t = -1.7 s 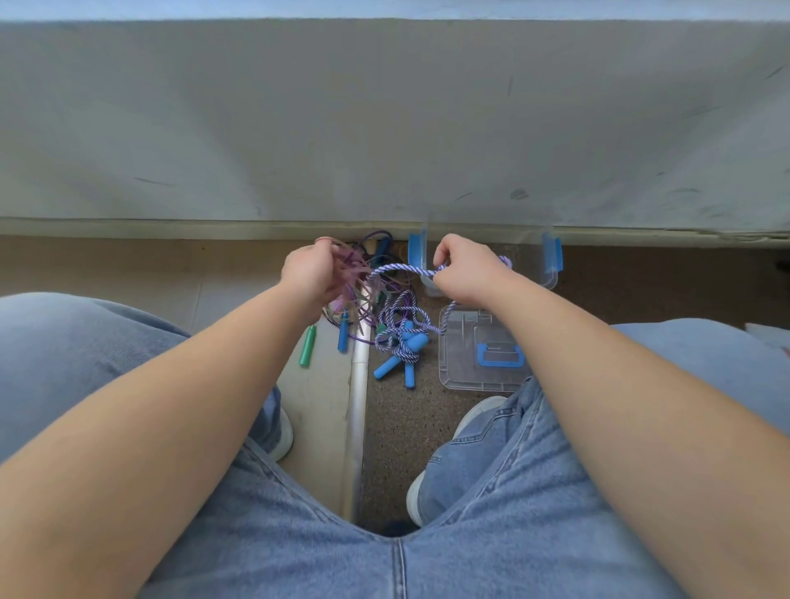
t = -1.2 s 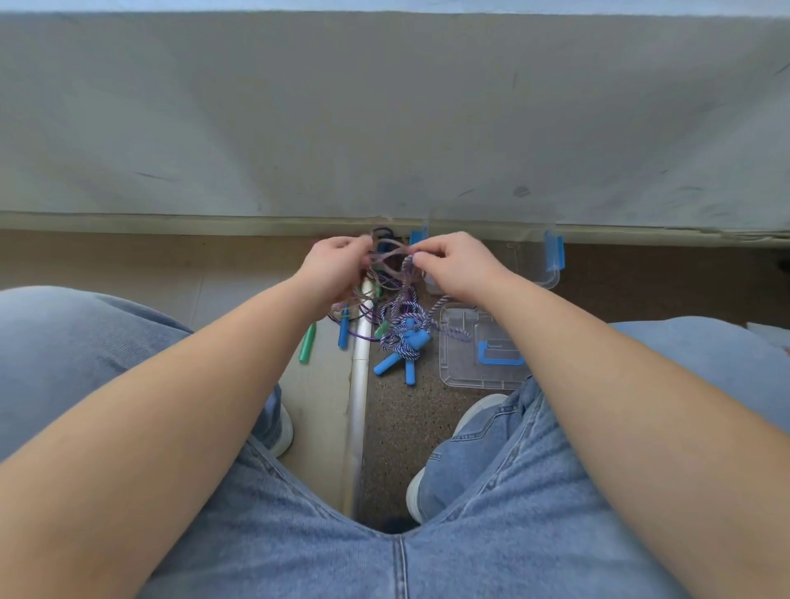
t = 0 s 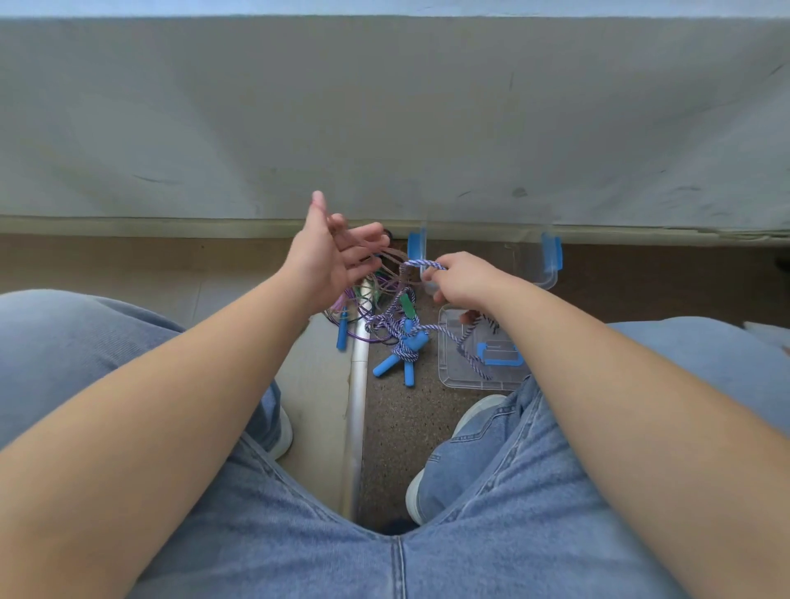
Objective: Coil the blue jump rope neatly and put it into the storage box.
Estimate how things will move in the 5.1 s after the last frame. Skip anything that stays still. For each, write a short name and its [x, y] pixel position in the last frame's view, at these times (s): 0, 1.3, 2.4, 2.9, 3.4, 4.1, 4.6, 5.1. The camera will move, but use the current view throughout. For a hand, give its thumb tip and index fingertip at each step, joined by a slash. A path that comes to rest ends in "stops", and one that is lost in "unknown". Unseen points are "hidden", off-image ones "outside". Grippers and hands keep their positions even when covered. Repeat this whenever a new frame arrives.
blue-handled striped jump rope: [410, 327] [409, 322] [409, 318] [406, 331] [405, 317] [403, 321] [401, 308] [394, 323]
green-handled jump rope with thin brown cord: [380, 269] [383, 278] [363, 266] [384, 274] [371, 269] [385, 279] [374, 259] [394, 271]
left hand: [316, 192]/[345, 222] [391, 273]/[387, 263] [329, 219]/[342, 237] [381, 231]/[399, 217] [349, 234]/[358, 242] [357, 223]/[376, 273] [313, 182]/[343, 199] [354, 231]/[365, 222]
right hand: [434, 274]/[430, 281] [411, 246]/[390, 239] [449, 251]/[420, 243] [381, 288]/[378, 255] [416, 264]/[403, 267] [418, 233]/[413, 231] [414, 266]/[423, 274] [429, 262]/[432, 290]

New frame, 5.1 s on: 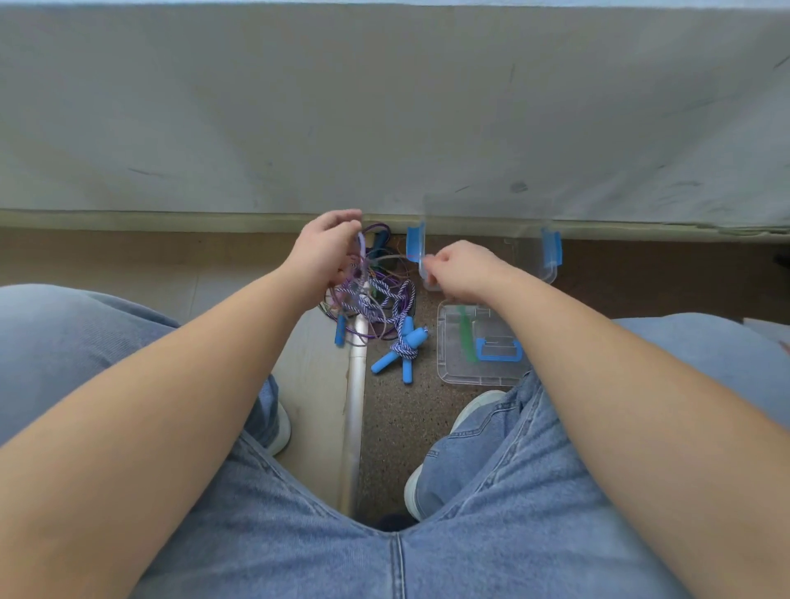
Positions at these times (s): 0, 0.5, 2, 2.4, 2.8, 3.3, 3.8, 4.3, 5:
green-handled jump rope with thin brown cord: [393, 266] [402, 265] [388, 252] [359, 258] [355, 263] [381, 282] [379, 277] [380, 280] [379, 259]
left hand: [353, 225]/[363, 216] [360, 241]/[383, 226] [381, 234]/[397, 248] [340, 200]/[367, 214] [320, 199]/[346, 206] [394, 260]/[394, 259] [377, 251]/[379, 253] [391, 251]/[373, 271] [369, 232]/[359, 248]
right hand: [429, 257]/[431, 285] [436, 229]/[433, 254] [396, 263]/[376, 232] [409, 280]/[399, 284] [429, 281]/[426, 293] [431, 263]/[398, 215] [408, 252]/[402, 249] [435, 244]/[448, 257] [427, 186]/[427, 237]

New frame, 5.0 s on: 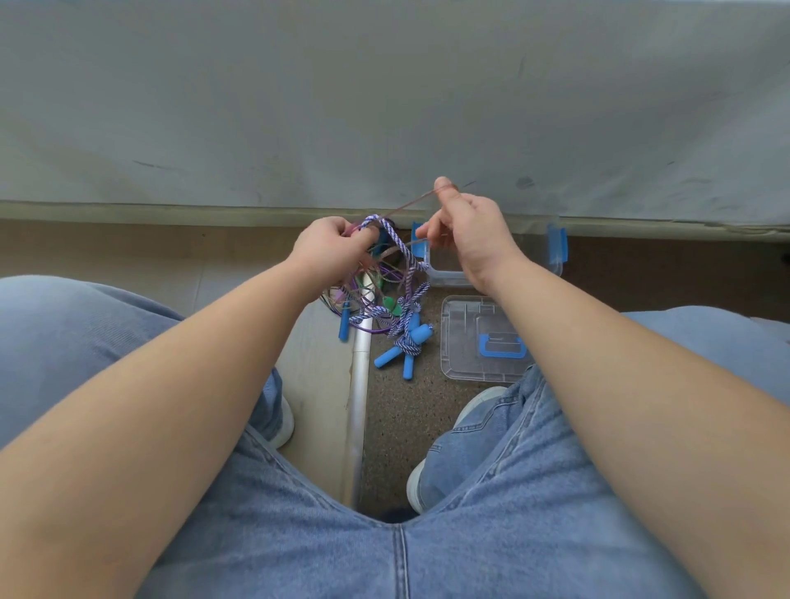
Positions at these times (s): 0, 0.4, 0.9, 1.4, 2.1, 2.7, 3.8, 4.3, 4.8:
green-handled jump rope with thin brown cord: [385, 253] [393, 269] [382, 253] [386, 259] [400, 244] [368, 242] [375, 260] [375, 261] [371, 266]
left hand: [376, 226]/[365, 242] [401, 275]/[399, 271] [386, 259]/[370, 234] [393, 278]/[389, 263] [362, 243]/[372, 250] [376, 216]/[367, 214] [355, 228]/[322, 157] [344, 228]/[349, 229] [355, 260]/[345, 271]
right hand: [435, 180]/[434, 231] [446, 178]/[400, 235] [411, 284]/[398, 263] [403, 230]/[418, 238] [457, 179]/[425, 211] [458, 219]/[439, 208] [403, 316]/[421, 271] [384, 285]/[427, 189] [413, 243]/[418, 168]

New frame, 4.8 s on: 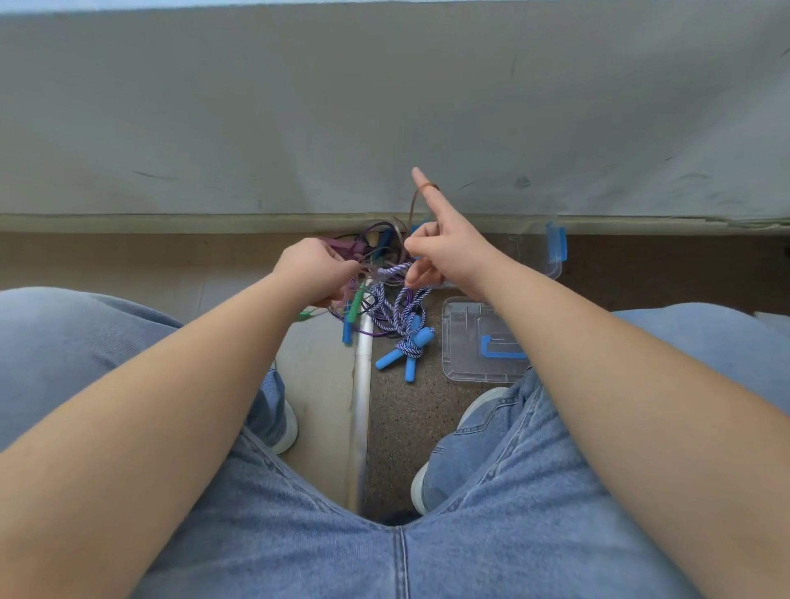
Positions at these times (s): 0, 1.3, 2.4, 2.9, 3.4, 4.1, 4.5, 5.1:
green-handled jump rope with thin brown cord: [368, 269] [377, 260] [376, 273] [371, 265] [371, 262] [386, 274] [378, 261] [393, 282]
left hand: [352, 264]/[343, 275] [382, 234]/[388, 262] [373, 225]/[367, 258] [399, 232]/[405, 248] [336, 207]/[336, 207] [404, 264]/[389, 273] [361, 211]/[349, 229] [409, 280]/[404, 281]
right hand: [409, 246]/[412, 171] [421, 256]/[400, 224] [423, 288]/[410, 287] [400, 249]/[400, 199] [416, 292]/[418, 306] [399, 258]/[395, 272] [416, 286]/[414, 292] [405, 249]/[399, 246]

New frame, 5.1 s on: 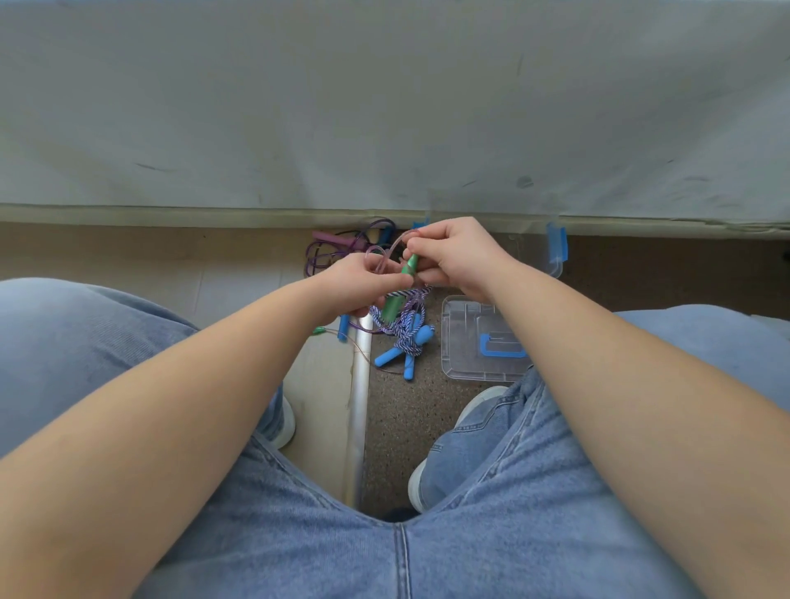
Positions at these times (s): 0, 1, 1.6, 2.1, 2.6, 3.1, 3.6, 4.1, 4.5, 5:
blue-handled striped jump rope: [404, 329] [404, 329] [404, 329] [404, 329] [404, 329] [391, 322] [385, 325] [383, 312] stops
green-handled jump rope with thin brown cord: [395, 279] [390, 229] [362, 225] [359, 236] [367, 244] [367, 252] [366, 256] [361, 249] stops
left hand: [412, 277]/[407, 278] [370, 193]/[377, 216] [355, 151]/[369, 157] [355, 191]/[350, 202] [361, 236]/[355, 235] [385, 284]/[376, 285] [365, 278]/[376, 283] [346, 257]/[355, 258] [344, 265]/[339, 262] [369, 253]/[370, 261]
right hand: [408, 246]/[402, 242] [420, 219]/[405, 221] [391, 260]/[397, 264] [417, 187]/[405, 186] [407, 213]/[413, 197] [391, 280]/[384, 278] [382, 285]/[381, 283] [389, 276]/[378, 273] [377, 246]/[377, 251] [398, 214]/[395, 218]

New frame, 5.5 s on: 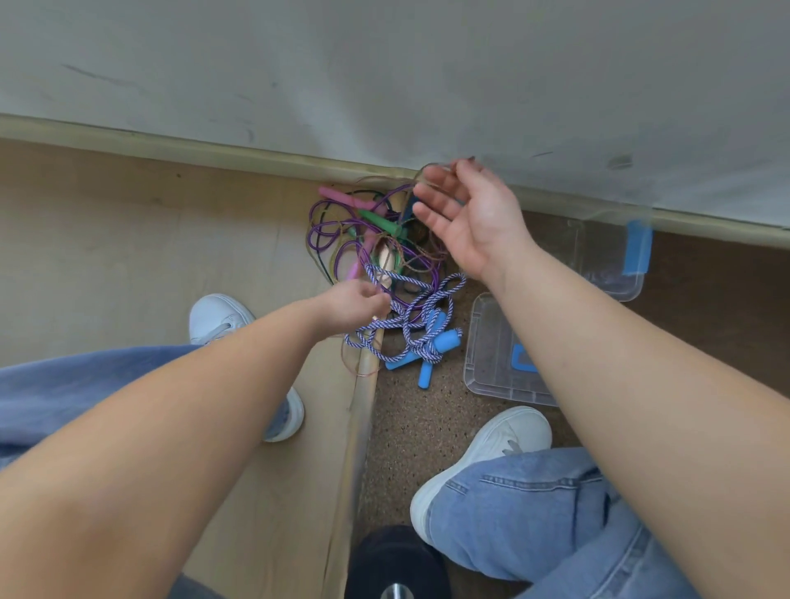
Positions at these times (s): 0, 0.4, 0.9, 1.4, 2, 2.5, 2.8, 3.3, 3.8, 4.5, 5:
blue-handled striped jump rope: [412, 324] [412, 324] [414, 319] [417, 303] [428, 283] [474, 311] [540, 329] [528, 370] [503, 393] [476, 441] [466, 428]
green-handled jump rope with thin brown cord: [389, 245] [384, 236] [372, 251] stops
left hand: [387, 296]/[385, 311] [356, 186]/[361, 182] [412, 352]/[406, 341] [439, 316]/[408, 302] [452, 282]/[441, 288] [405, 282]/[423, 225] [460, 310]/[482, 300] [525, 376]/[449, 378] [481, 278]/[477, 326] [537, 433]/[436, 384] [507, 371]/[479, 386]
right hand: [458, 164]/[450, 165] [424, 256]/[417, 246] [436, 338]/[447, 321] [440, 322]/[430, 290] [427, 335]/[421, 311] [514, 367]/[506, 353] [575, 427]/[614, 443] [539, 363]/[558, 351] [524, 439]/[566, 444] [520, 420]/[514, 419] [502, 446]/[523, 463]

